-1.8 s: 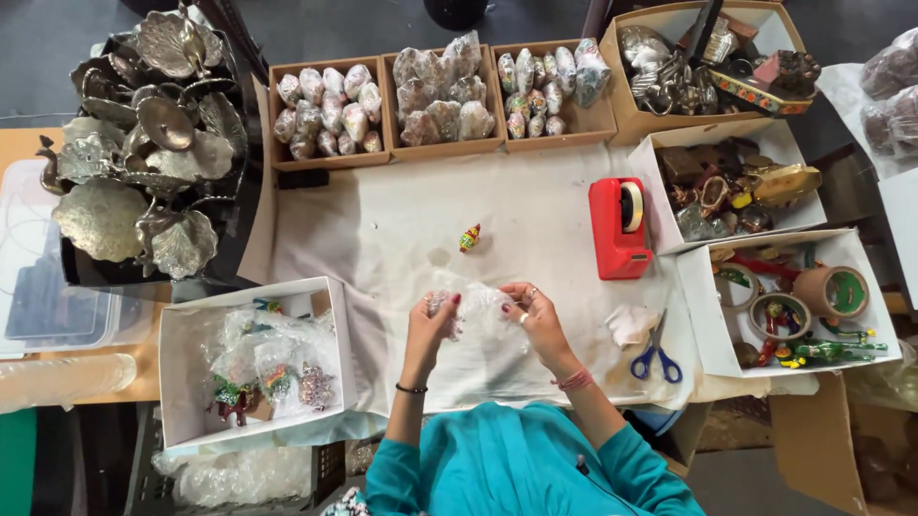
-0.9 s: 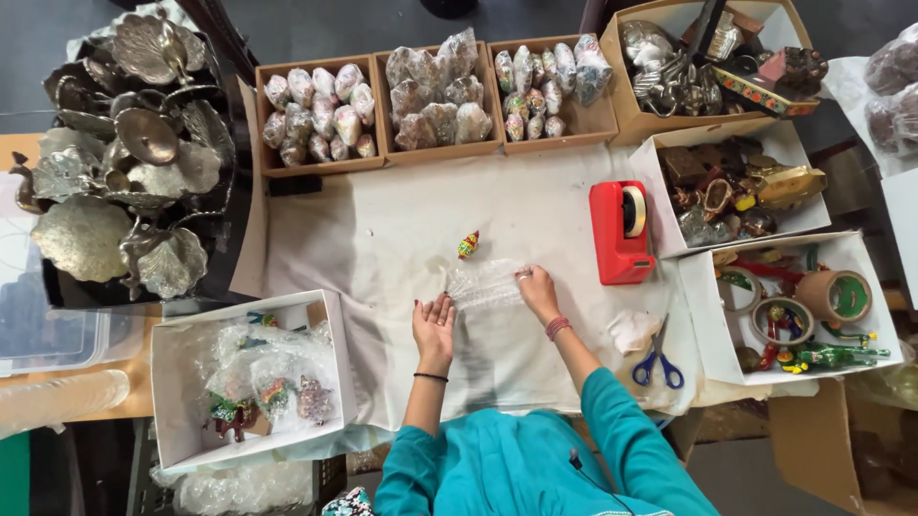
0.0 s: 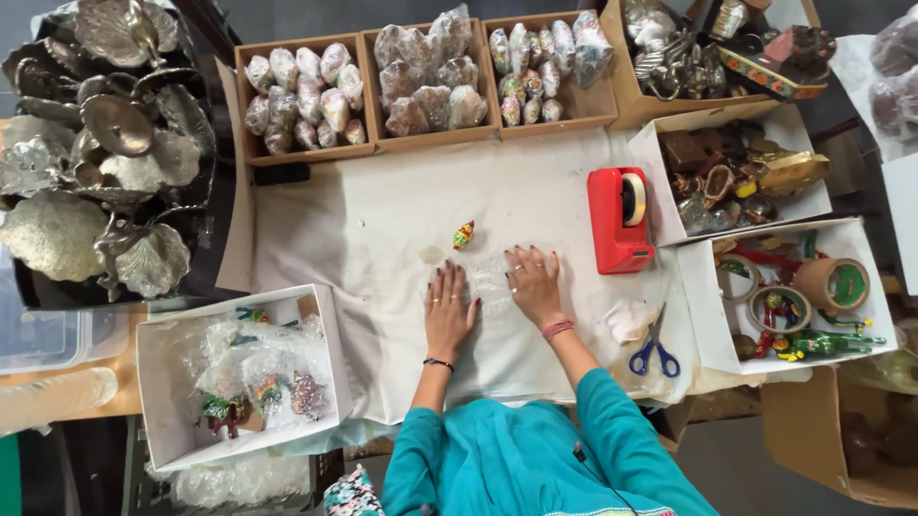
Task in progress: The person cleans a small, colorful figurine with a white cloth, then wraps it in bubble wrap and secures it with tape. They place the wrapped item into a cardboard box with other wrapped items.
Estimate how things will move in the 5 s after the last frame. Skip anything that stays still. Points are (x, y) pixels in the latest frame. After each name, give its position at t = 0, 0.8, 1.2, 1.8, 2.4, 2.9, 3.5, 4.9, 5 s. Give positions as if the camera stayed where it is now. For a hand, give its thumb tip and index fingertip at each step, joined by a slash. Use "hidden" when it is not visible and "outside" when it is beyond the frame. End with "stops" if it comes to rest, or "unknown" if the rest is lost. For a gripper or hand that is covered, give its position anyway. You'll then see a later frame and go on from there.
clear bubble wrap piece: (485, 281) (468, 286) (480, 284) (516, 414) (508, 426) (511, 432) (509, 432) (482, 382) (454, 381)
left hand: (478, 297)/(456, 266) (518, 287)/(514, 257) (490, 304)/(493, 296) (506, 355)/(485, 342) (521, 361)/(521, 362) (523, 363)/(519, 365) (521, 366)/(518, 367) (471, 326)/(473, 327) (472, 326)/(473, 327)
right hand: (510, 273)/(508, 253) (525, 256)/(533, 238) (516, 294)/(520, 292) (527, 371)/(529, 365) (536, 401)/(531, 396) (542, 417)/(535, 416) (531, 420)/(548, 409) (570, 393)/(566, 389) (588, 390)/(587, 386)

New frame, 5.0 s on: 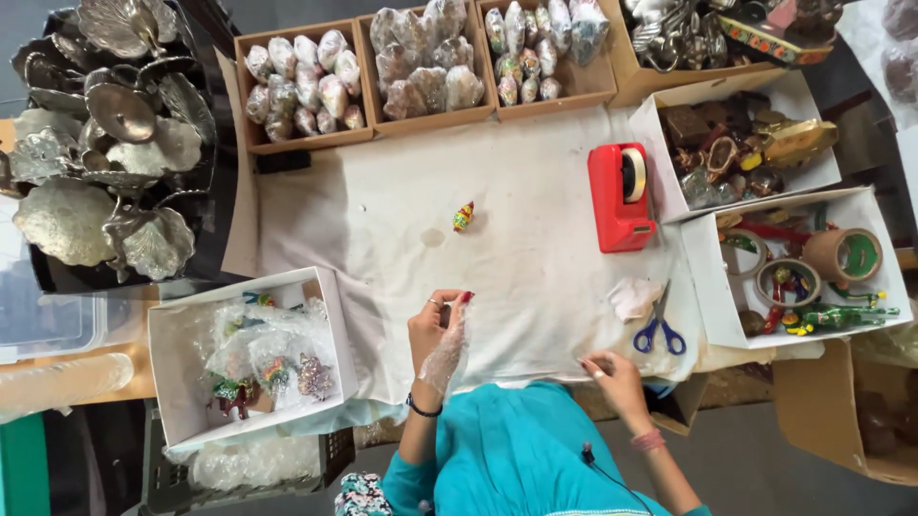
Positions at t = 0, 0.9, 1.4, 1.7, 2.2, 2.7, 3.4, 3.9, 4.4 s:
clear bubble wrap piece: (448, 351) (455, 352) (485, 332) (470, 328) (484, 350) (494, 355) (495, 356) (505, 350) (504, 352)
left hand: (463, 297)/(465, 298) (478, 297)/(476, 302) (464, 289)/(458, 290) (429, 292)/(430, 299) (499, 366)/(482, 303) (485, 326)/(487, 315) (486, 318)/(492, 330) (497, 333)/(499, 333) (502, 336)/(499, 331)
right hand: (586, 363)/(585, 359) (628, 375)/(650, 398) (475, 353)/(492, 314) (513, 324)/(507, 310) (516, 327)/(508, 325) (520, 336)/(514, 329) (510, 333)/(509, 329) (528, 323)/(523, 311) (517, 326)/(515, 318)

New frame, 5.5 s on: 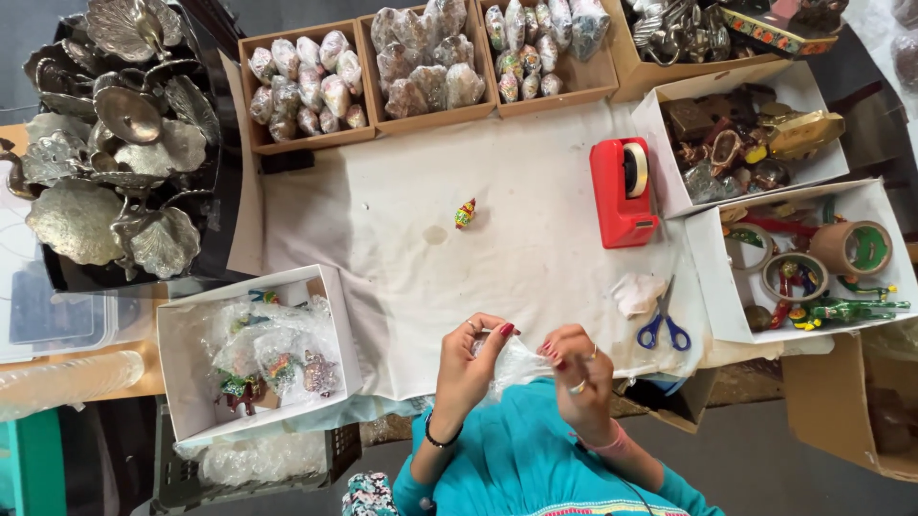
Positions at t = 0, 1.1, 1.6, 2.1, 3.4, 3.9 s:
clear bubble wrap piece: (516, 361) (473, 371) (498, 361) (493, 401) (468, 388) (466, 303)
left hand: (508, 329)/(512, 333) (467, 326)/(473, 329) (499, 339)/(503, 342) (518, 377)/(520, 382) (477, 355)/(480, 361) (457, 289)/(475, 288)
right hand: (551, 365)/(552, 365) (549, 377)/(556, 377) (529, 346)/(539, 285) (527, 352)/(525, 302) (610, 369)/(612, 369) (622, 359)/(639, 352)

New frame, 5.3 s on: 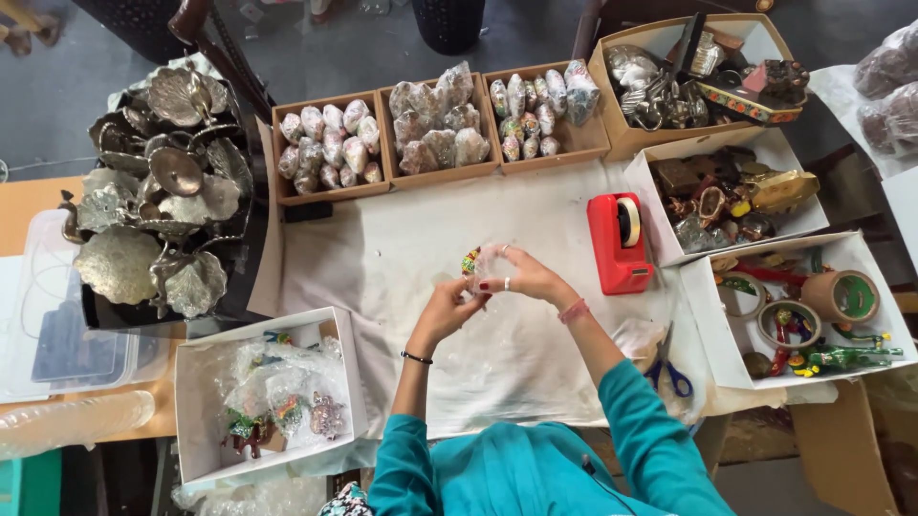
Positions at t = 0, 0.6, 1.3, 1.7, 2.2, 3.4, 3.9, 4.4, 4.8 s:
small colorful figurine: (469, 261) (469, 261) (469, 261) (469, 261) (469, 261) (469, 261) (469, 261) (480, 237) (471, 265)
clear bubble wrap piece: (485, 268) (481, 300) (471, 297) (464, 293) (469, 291) (467, 290) (474, 286) (459, 281) (469, 271)
left hand: (487, 295)/(485, 295) (432, 292)/(437, 293) (422, 284)/(423, 293) (390, 283)/(390, 289) (492, 308)/(475, 278) (469, 317)/(447, 288) (487, 291)/(444, 264) (489, 275)/(434, 259) (480, 278)/(427, 270)
right hand: (486, 285)/(481, 259) (516, 256)/(522, 267) (507, 266)/(516, 270) (507, 261)/(516, 261) (522, 257)/(535, 244) (477, 305)/(481, 269) (497, 288)/(498, 268) (482, 242)/(486, 231) (474, 263)/(479, 261)

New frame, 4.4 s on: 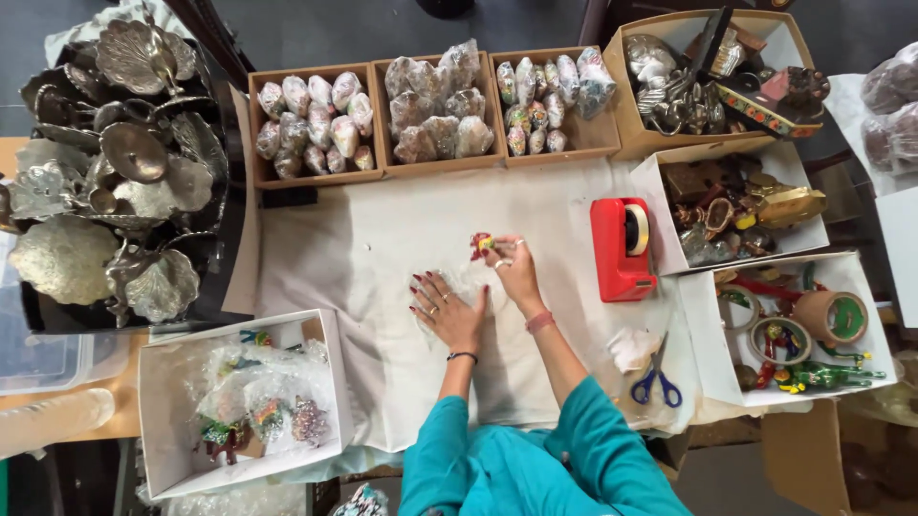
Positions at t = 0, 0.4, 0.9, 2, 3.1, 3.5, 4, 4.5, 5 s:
small colorful figurine: (482, 247) (471, 276) (478, 285) (484, 276) (488, 293) (491, 307) (482, 303) (484, 306) (479, 312)
clear bubble wrap piece: (459, 294) (468, 282) (477, 290) (481, 291) (485, 301) (493, 301) (483, 299) stops
left hand: (491, 289)/(433, 269) (480, 290)/(424, 279) (462, 316)/(435, 288) (484, 316)/(460, 290) (466, 354)/(467, 347) (482, 328)/(476, 319) (471, 300)/(463, 298) (467, 289)/(456, 287) (446, 275)/(442, 268)
right hand: (485, 254)/(490, 241) (475, 274)/(480, 272) (508, 302)/(509, 282) (488, 286)/(490, 265) (506, 345)/(505, 334) (511, 328)/(512, 322) (497, 293)/(497, 291) (504, 295)/(520, 275) (481, 319)/(476, 306)

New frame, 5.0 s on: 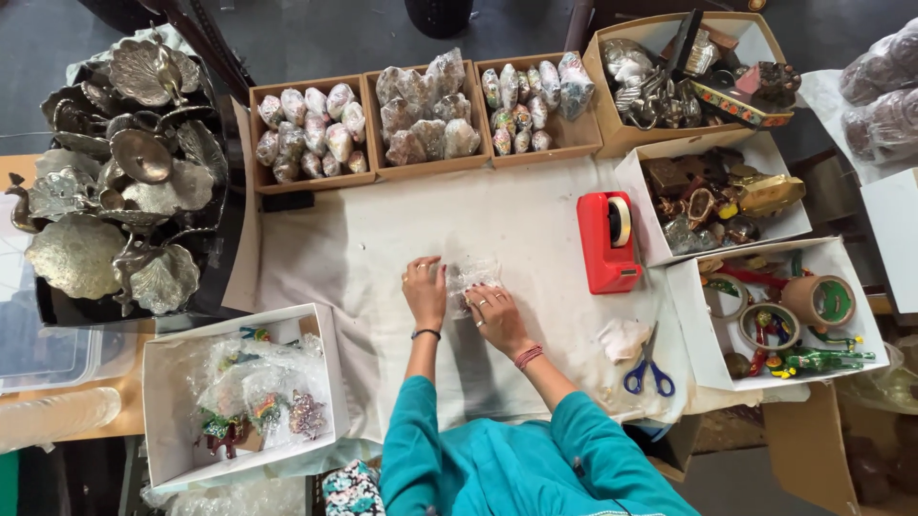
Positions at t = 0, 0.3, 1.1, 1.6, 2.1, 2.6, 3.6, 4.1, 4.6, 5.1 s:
small colorful figurine: (470, 300) (469, 305) (479, 319) (479, 324) (475, 322) (479, 326) (475, 324) (481, 309) (471, 310) (466, 316)
clear bubble wrap piece: (472, 287) (475, 289) (478, 315) (467, 305) (472, 297) (479, 302) (466, 305) (470, 295) (461, 297) (468, 302)
left hand: (438, 265)/(435, 258) (456, 275)/(450, 265) (468, 319)/(467, 301) (478, 339)/(480, 322) (472, 335)/(480, 320) (475, 334)/(478, 319) (418, 331)/(405, 327) (478, 315)/(475, 300) (472, 314)/(465, 306) (453, 306)/(458, 281)
right hand: (471, 305)/(466, 292) (472, 313)/(467, 302) (476, 336)/(472, 311) (481, 334)/(478, 314) (497, 300)/(511, 294) (486, 342)/(479, 314) (486, 328)/(483, 316) (483, 313)/(483, 304) (482, 322)/(479, 303) (481, 325)/(470, 308)

